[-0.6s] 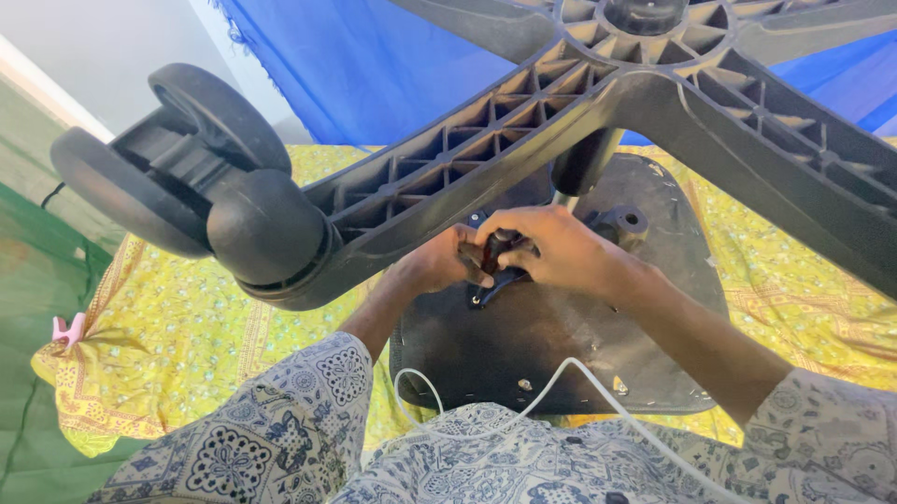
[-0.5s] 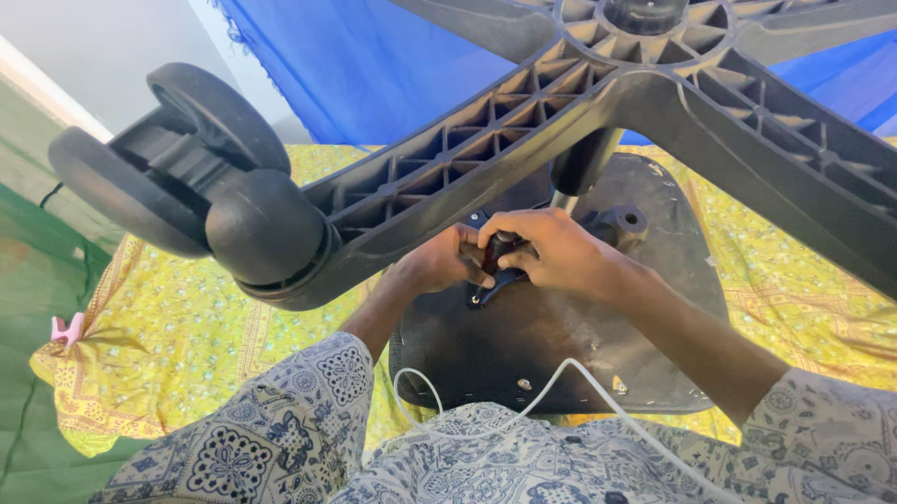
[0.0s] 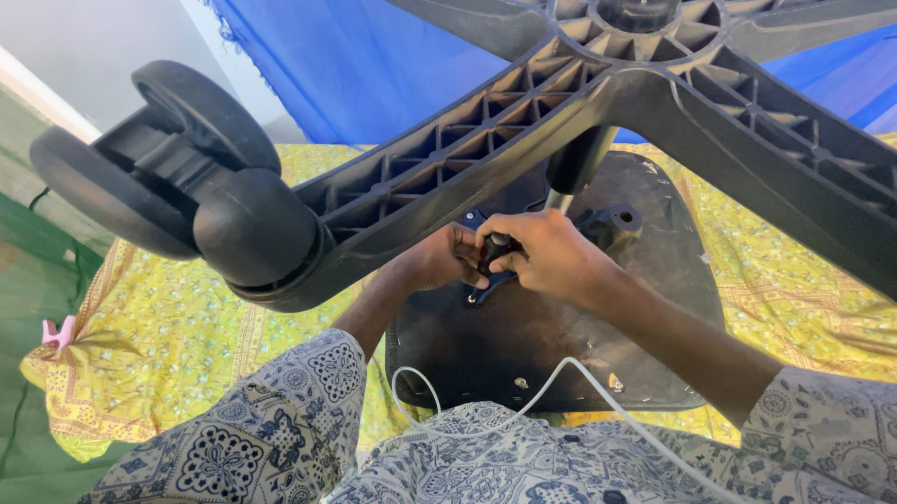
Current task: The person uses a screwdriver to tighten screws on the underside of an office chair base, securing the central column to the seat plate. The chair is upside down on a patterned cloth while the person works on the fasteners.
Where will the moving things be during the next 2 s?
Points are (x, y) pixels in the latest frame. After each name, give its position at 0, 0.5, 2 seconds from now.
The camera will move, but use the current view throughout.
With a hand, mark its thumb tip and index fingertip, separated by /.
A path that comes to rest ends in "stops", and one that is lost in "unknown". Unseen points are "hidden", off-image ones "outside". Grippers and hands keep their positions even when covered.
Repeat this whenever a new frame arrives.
dark-handled screwdriver: (491, 249) (490, 248) (555, 289)
left hand: (485, 289)/(493, 265) (481, 290)/(494, 266) (491, 307)/(496, 289)
right hand: (493, 266)/(480, 240) (483, 268)/(486, 242) (598, 289)/(587, 293)

